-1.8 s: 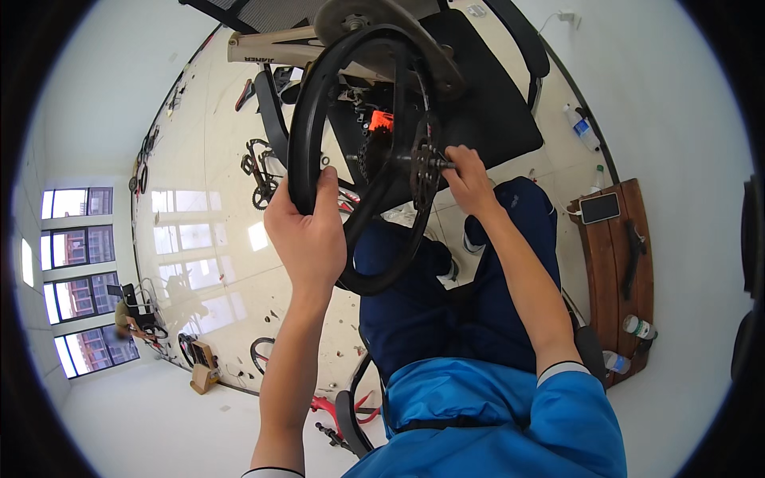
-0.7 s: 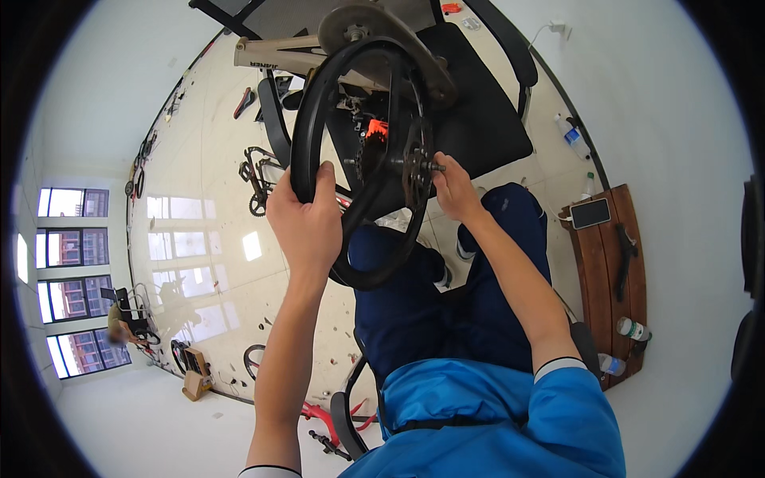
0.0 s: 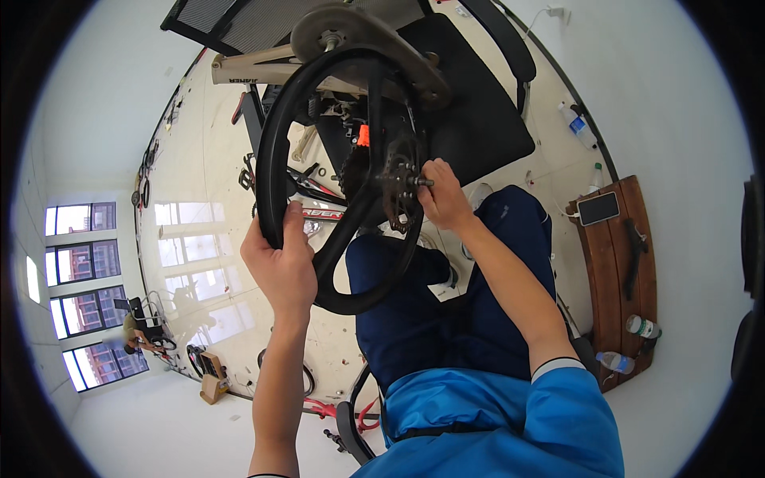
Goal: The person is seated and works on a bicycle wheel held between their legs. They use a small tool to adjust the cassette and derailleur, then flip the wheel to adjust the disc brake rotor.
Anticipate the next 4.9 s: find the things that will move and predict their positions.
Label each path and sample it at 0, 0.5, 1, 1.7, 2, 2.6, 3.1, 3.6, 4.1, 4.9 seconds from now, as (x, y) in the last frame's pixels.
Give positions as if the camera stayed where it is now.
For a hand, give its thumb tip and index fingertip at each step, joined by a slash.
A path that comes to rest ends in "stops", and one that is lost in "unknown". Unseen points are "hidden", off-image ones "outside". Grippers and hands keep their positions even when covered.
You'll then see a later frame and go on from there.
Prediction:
black three-spoke bicycle wheel with cassette and disc rotor: (359, 179) (367, 178) (364, 178) (356, 180) (367, 183) (377, 186) (409, 174) (403, 232) (408, 242) (428, 233)
left hand: (293, 202)/(298, 220) (300, 196)/(307, 209) (292, 209)/(296, 225) (266, 221)/(271, 233) (300, 215)/(305, 221) (330, 220)/(330, 224) (404, 223)/(396, 231) (486, 298)/(475, 305) (478, 328)/(466, 336) (504, 333)/(489, 337)
right hand: (417, 187)/(426, 183) (419, 185)/(424, 184) (415, 191)/(419, 181) (401, 203)/(408, 198) (421, 195)/(425, 185) (445, 184)/(442, 179) (463, 160)/(465, 174) (518, 163)/(510, 187) (513, 183)/(501, 198) (481, 209)/(478, 198)

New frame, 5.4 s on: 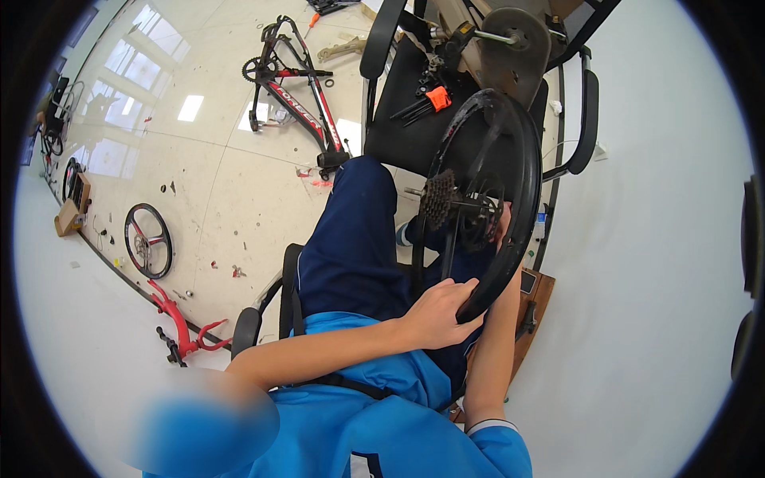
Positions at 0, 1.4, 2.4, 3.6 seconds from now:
left hand: (482, 314)/(479, 305) (466, 311)/(457, 305) stops
right hand: (499, 210)/(495, 207) (500, 205)/(494, 209) (516, 213)/(510, 215) (518, 226)/(515, 222)

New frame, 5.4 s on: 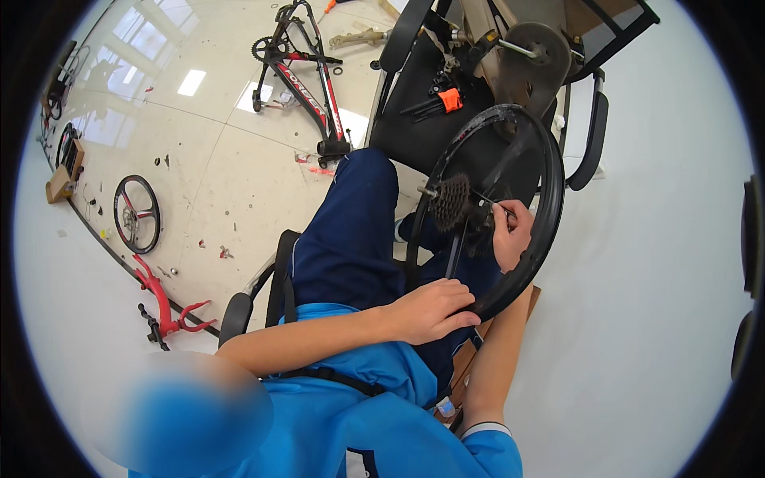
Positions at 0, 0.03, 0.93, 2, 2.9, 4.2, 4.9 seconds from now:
thin metal hex key: (488, 201) (488, 202) (493, 224) (496, 229) (488, 199) (488, 226) (509, 215)
right hand: (496, 207)/(497, 209) (499, 209)/(500, 211) (506, 231)/(508, 231) (511, 237)/(514, 238) (502, 212)/(505, 206) (500, 232)/(505, 226) (515, 218)/(518, 215)

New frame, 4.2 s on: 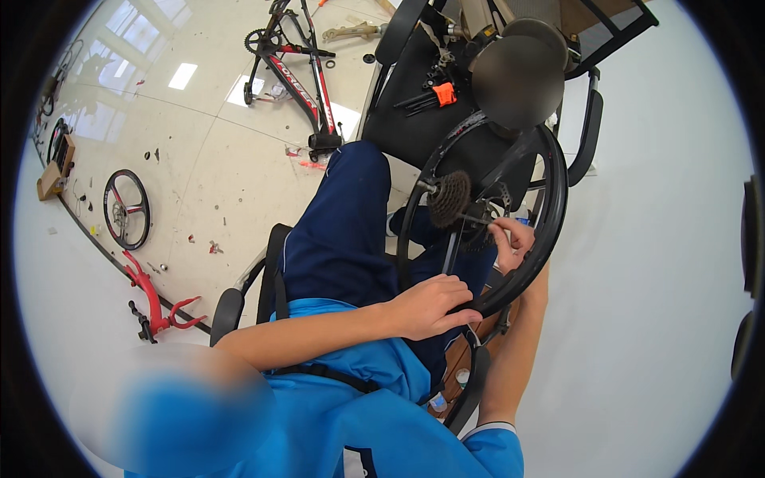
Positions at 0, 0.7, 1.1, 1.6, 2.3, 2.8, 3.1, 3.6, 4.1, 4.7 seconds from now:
thin metal hex key: (482, 221) (503, 210) (474, 232) (514, 208) (491, 224) (463, 241) (462, 226) (462, 217) (478, 192) (482, 198)
right hand: (494, 227)/(499, 222) (509, 213)/(512, 210) (488, 239)/(491, 237) (528, 222)/(528, 226) (502, 226)/(505, 224) (482, 248)/(485, 245) (478, 234)/(482, 229) (484, 227)/(487, 224) (489, 210)/(490, 206) (498, 216)/(502, 211)

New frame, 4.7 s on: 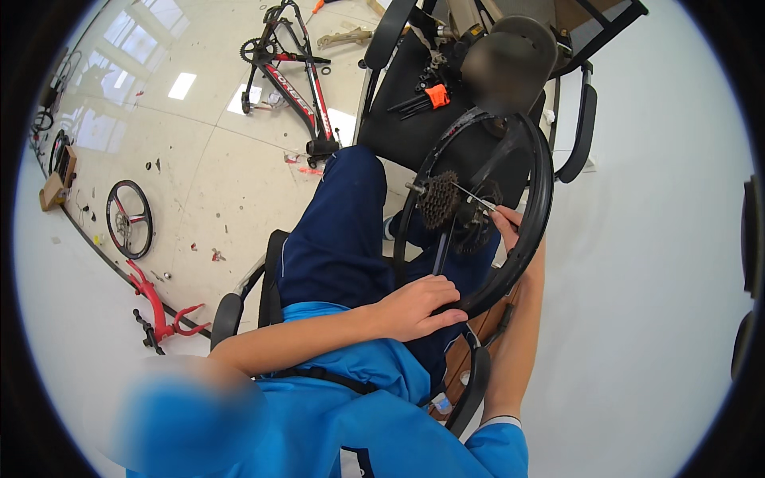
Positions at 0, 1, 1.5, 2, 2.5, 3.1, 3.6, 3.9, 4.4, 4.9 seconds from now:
thin metal hex key: (477, 198) (473, 211) (482, 201) (479, 200) (477, 203) (483, 200) (481, 197) (482, 203) (464, 232) (458, 235)
left hand: (460, 320)/(451, 310) (465, 321)/(450, 310) (462, 320)/(449, 310) (466, 321)/(451, 310) (465, 322)/(450, 311) (463, 322)/(449, 310) (461, 321)/(450, 309) (459, 321)/(450, 310) (444, 250)/(436, 236) (414, 221)/(418, 219)
right hand: (493, 216)/(497, 211) (490, 222)/(495, 218) (496, 217)/(501, 215) (492, 214)/(497, 210) (495, 216)/(498, 213) (499, 217)/(504, 214) (495, 211)/(500, 210) (498, 220)/(503, 219) (485, 246)/(486, 245) (483, 251)/(484, 245)

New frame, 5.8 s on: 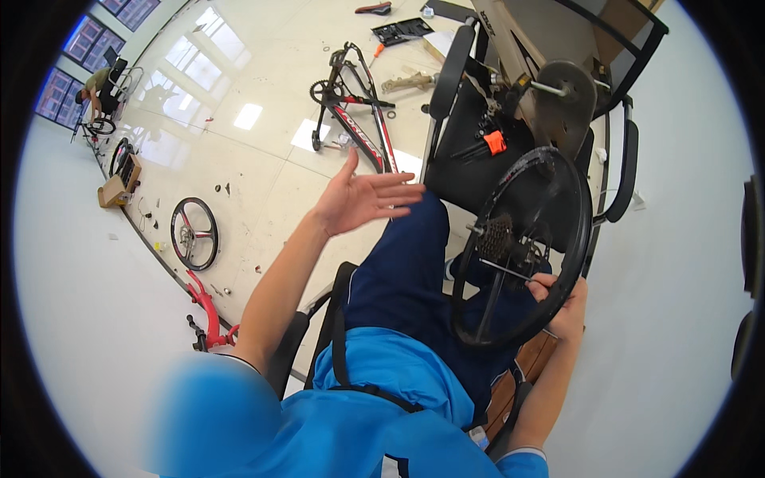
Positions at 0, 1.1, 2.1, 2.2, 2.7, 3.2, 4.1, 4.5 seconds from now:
black three-spoke bicycle wheel with cassette and disc rotor: (521, 249) (452, 227) (460, 226) stops
thin metal hex key: (509, 271) (508, 252) (512, 217) (503, 216) hidden hidden (514, 249) (514, 251)
left hand: (349, 145)/(412, 175) (427, 223)/(405, 175) (433, 228)/(417, 176) (433, 229)/(417, 177) (442, 241)/(427, 181) stops
right hand: (530, 284)/(533, 279) (520, 261)/(519, 260) (525, 223)/(523, 220) (516, 224)/(513, 220) (498, 221)/(501, 220) (505, 222)/(511, 220) (525, 258)/(529, 259) (525, 260)/(527, 261)

